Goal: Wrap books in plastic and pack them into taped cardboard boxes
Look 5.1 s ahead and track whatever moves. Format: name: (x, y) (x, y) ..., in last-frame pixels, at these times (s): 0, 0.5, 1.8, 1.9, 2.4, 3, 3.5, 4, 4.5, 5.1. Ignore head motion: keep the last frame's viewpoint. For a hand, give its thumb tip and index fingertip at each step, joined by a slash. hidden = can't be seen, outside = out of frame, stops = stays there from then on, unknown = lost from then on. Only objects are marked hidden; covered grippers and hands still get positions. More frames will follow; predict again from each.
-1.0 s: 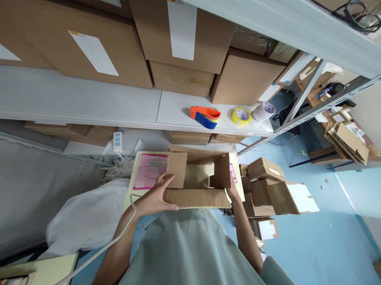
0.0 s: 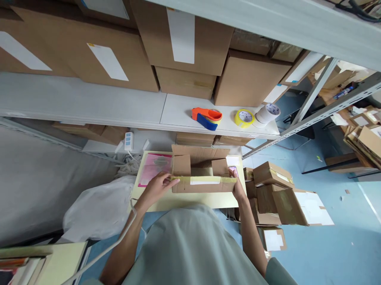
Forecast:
left hand: (179, 179)/(175, 181) (180, 173)/(181, 160) (183, 175)/(177, 164) (182, 175)/(177, 163) (183, 171)/(178, 158) stops
right hand: (236, 170)/(224, 167) (226, 172)/(222, 171) (222, 170)/(229, 165) (223, 170)/(227, 164) (225, 166)/(229, 163) stops

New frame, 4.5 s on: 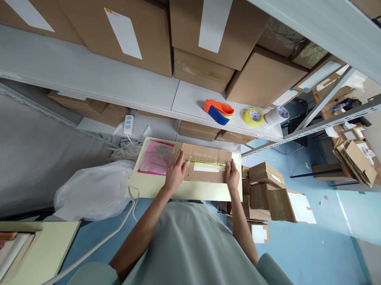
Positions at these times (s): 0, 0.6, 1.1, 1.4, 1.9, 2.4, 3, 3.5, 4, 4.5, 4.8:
orange and blue tape dispenser: (218, 112) (218, 112) (218, 112) (217, 109) (208, 121) (194, 147) (183, 164) (200, 165) (189, 156) (189, 158) (192, 161)
left hand: (188, 162)/(185, 150) (188, 162)/(185, 150) (188, 147)/(186, 141) (192, 127)/(195, 127) (169, 141)/(174, 141) (147, 146)/(154, 138) (153, 154)/(160, 157) (162, 155)/(166, 158) (180, 155)/(180, 161) (181, 162)/(180, 156) (188, 165)/(188, 152)
right hand: (229, 163)/(231, 159) (229, 162)/(231, 159) (230, 144)/(238, 135) (214, 114)/(221, 107) (205, 128)/(213, 119) (190, 154)/(195, 143) (177, 172)/(189, 156) (188, 166)/(214, 172) (180, 156)/(202, 159) (179, 158)/(202, 161) (182, 161)/(206, 164)

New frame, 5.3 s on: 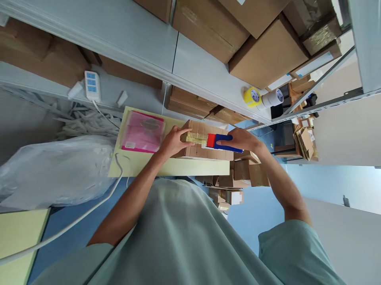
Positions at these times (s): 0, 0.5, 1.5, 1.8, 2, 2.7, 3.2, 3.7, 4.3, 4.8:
small cardboard box: (204, 142) (205, 142) (199, 143) (202, 143) (202, 144) (202, 142) (206, 140) (201, 142) (199, 145) (211, 148)
orange and blue tape dispenser: (223, 142) (233, 144) (250, 147) (250, 149) (252, 150) (238, 151) (233, 145) (225, 147) (232, 138) (219, 81)
left hand: (192, 144)/(191, 129) (196, 141)/(187, 129) (179, 132)/(178, 135) (183, 131)/(181, 133) (183, 131)/(181, 132) (182, 129)/(180, 130) (185, 128)/(183, 131) (182, 128)/(179, 130) (180, 127)/(177, 123) (219, 94)/(222, 93)

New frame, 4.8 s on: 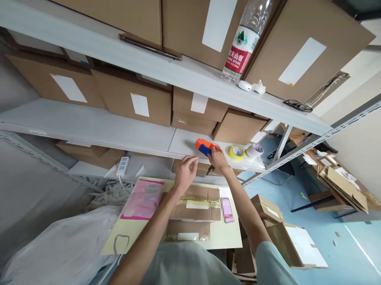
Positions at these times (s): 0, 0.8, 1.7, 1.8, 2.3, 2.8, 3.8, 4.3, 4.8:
small cardboard box: (193, 207) (197, 202) (206, 196) (206, 194) (195, 208) (198, 203) (200, 191) (198, 199) (199, 198)
left hand: (196, 160)/(200, 158) (188, 200)/(177, 199) (175, 197)/(177, 196) (175, 198)/(177, 197) (167, 219)/(169, 217) (174, 200)/(170, 191) (195, 199)/(195, 194) (185, 222)/(187, 209) (184, 215)/(173, 195)
right hand: (209, 154)/(210, 148) (210, 203)/(221, 201) (229, 203)/(227, 203) (229, 204)/(228, 202) (219, 218)/(215, 220) (224, 197)/(220, 198) (202, 191)/(199, 191) (221, 195)/(221, 195) (219, 201)/(217, 198)

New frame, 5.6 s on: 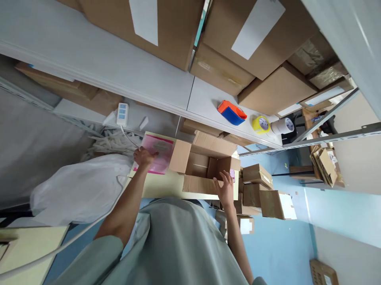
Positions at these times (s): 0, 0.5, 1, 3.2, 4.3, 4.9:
pink book wrapped in plastic: (156, 154) (156, 155) hidden (221, 167) stops
right hand: (216, 178)/(218, 173) (213, 187)/(214, 183) (213, 181)/(213, 176) (241, 169)/(239, 164) (233, 160)/(226, 164) (239, 159)/(232, 157)

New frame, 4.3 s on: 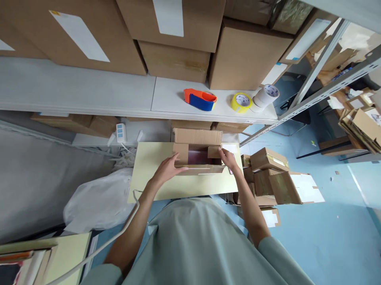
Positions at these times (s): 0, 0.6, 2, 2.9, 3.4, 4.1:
small cardboard box: (198, 154) (196, 159) (198, 163) (194, 164) stops
orange and blue tape dispenser: (200, 99) (200, 99) (200, 99) (198, 98) (194, 109) (188, 160)
left hand: (186, 166)/(180, 152) (181, 163)/(168, 149) (175, 166)/(173, 161) (169, 128)/(172, 126) (155, 156)/(161, 153) (149, 168)/(155, 159)
right hand: (218, 148)/(216, 154) (224, 145)/(220, 146) (218, 162)/(217, 157) (195, 102)/(202, 94) (193, 117)/(198, 108) (181, 170)/(189, 157)

